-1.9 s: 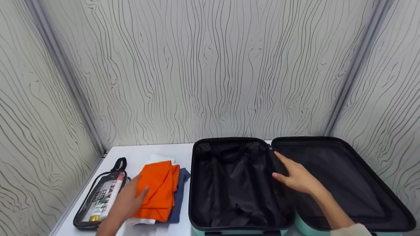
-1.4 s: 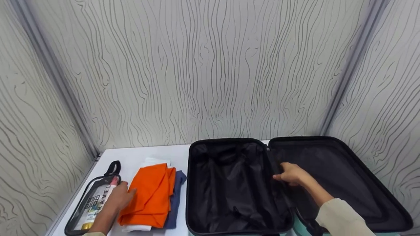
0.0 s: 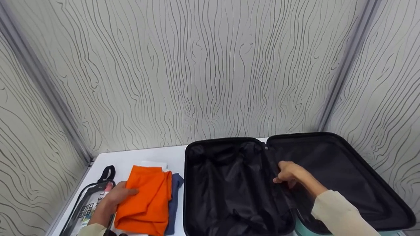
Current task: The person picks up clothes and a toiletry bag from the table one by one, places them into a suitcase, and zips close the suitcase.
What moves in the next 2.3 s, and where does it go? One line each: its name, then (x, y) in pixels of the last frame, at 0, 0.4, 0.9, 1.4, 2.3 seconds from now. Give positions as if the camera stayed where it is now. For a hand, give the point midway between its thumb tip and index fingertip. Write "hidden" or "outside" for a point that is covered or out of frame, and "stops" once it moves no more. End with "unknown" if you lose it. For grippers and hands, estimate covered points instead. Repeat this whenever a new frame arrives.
folded orange garment: (146, 200) (144, 196) (150, 185) (160, 176) (199, 168)
left hand: (144, 193) (143, 186) (150, 174) (162, 164) (201, 155)

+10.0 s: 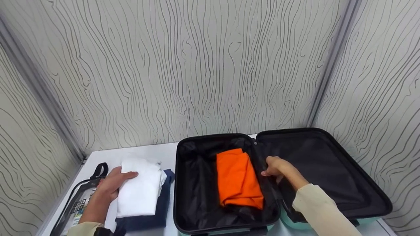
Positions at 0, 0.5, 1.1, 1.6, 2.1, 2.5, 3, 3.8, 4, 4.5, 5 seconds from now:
folded white garment: (140, 187) (149, 178) (166, 170) (185, 168) (203, 167) (220, 166) (238, 164) (242, 175) stops
left hand: (143, 176) (151, 169) (168, 161) (186, 159) (204, 158) (220, 158) (238, 157) unknown

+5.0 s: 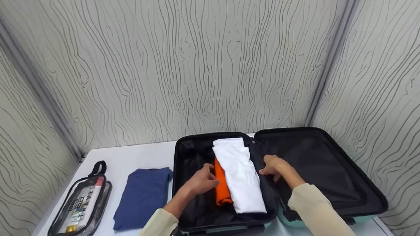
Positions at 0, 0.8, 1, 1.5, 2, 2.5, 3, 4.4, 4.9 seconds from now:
folded blue garment: (144, 197) (144, 197) (144, 197) (144, 197) (144, 197) (144, 197) (144, 196) (138, 188) (144, 178)
left hand: (222, 179) (189, 182) (178, 183) (161, 189) (142, 195) (136, 202) (139, 203) (142, 183) (145, 173)

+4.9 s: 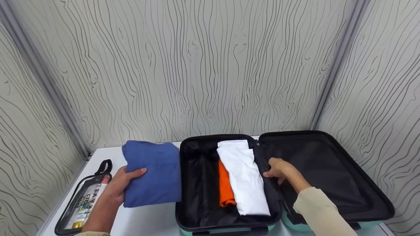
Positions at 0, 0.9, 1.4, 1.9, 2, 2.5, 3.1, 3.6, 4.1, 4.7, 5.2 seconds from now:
folded blue garment: (153, 174) (193, 168) (214, 164) (232, 163) (235, 162) (240, 164) stops
left hand: (151, 172) (190, 167) (211, 165) (230, 165) (232, 165) (238, 167) (238, 165) (231, 160) (223, 157) (259, 166) (259, 168)

